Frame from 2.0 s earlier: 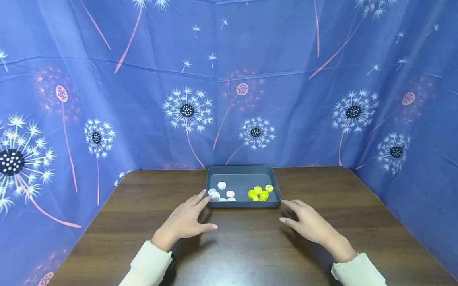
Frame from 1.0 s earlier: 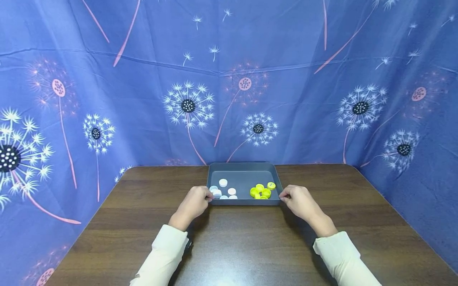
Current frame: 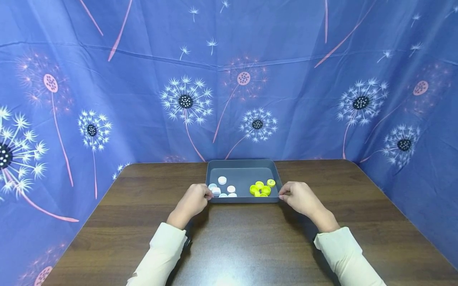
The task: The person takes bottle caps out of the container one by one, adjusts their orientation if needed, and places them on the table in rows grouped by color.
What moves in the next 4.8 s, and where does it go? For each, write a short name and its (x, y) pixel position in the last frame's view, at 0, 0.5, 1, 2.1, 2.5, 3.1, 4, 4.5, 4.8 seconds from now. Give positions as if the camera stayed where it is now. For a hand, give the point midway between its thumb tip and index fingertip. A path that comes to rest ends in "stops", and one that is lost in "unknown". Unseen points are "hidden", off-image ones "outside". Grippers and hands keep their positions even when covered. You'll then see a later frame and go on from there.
right hand: (286, 197) (272, 191) (260, 196) (255, 195) stops

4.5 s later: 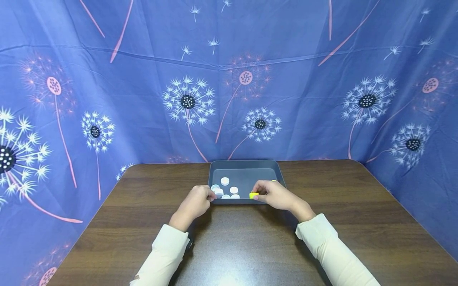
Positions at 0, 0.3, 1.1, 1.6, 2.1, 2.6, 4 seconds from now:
yellow bottle cap: (254, 195) (255, 195) (270, 193) (282, 206) (286, 210) (285, 212) (286, 215)
right hand: (258, 198) (258, 199) (272, 197) (286, 211) (291, 215) (290, 217) (290, 220)

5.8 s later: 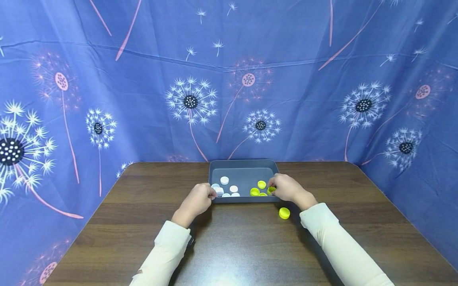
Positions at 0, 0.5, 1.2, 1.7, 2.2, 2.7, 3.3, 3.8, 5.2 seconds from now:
yellow bottle cap: (271, 191) (271, 190) (271, 187) (273, 183) (274, 190) (275, 202) (275, 209) (274, 212) (273, 212)
right hand: (274, 193) (274, 192) (272, 192) (274, 185) (275, 194) (277, 205) (281, 213) stops

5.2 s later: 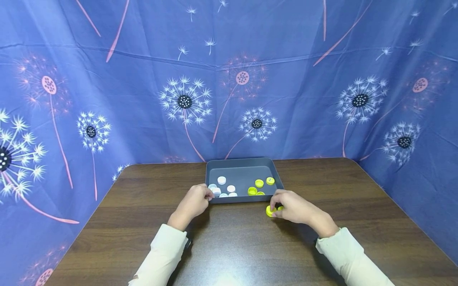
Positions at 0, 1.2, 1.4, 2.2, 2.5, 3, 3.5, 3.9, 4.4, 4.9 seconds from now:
yellow bottle cap with printed top: (270, 181) (270, 181) (270, 181) (271, 183) (270, 186) (269, 186) (270, 186) (272, 180) (268, 187) (261, 201)
right hand: (277, 215) (276, 185) (274, 184) (277, 185) (275, 188) (274, 187) (273, 188) (276, 182) (272, 190) (264, 205)

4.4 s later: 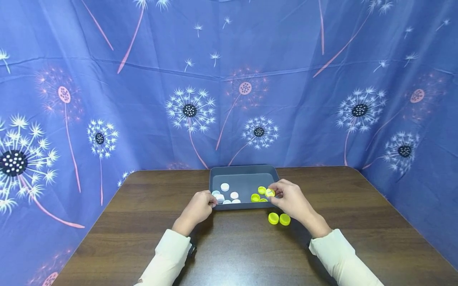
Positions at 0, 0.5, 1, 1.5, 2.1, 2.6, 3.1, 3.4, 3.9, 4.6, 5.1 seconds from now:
yellow bottle cap with printed top: (270, 193) (263, 206) (262, 217) stops
right hand: (274, 196) (266, 210) (266, 221) (267, 221) (268, 223) (265, 224) (264, 222) (263, 222) (263, 209) (265, 194) (267, 193)

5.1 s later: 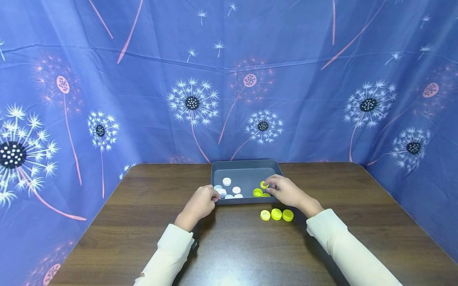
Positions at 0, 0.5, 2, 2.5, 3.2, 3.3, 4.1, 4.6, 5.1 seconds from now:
yellow bottle cap: (264, 185) (264, 186) (269, 188) (269, 188) (270, 189) (270, 189) (270, 188) (284, 204) (288, 216)
right hand: (270, 189) (267, 189) (271, 192) (270, 193) (270, 192) (270, 192) (273, 192) (289, 209) (295, 224)

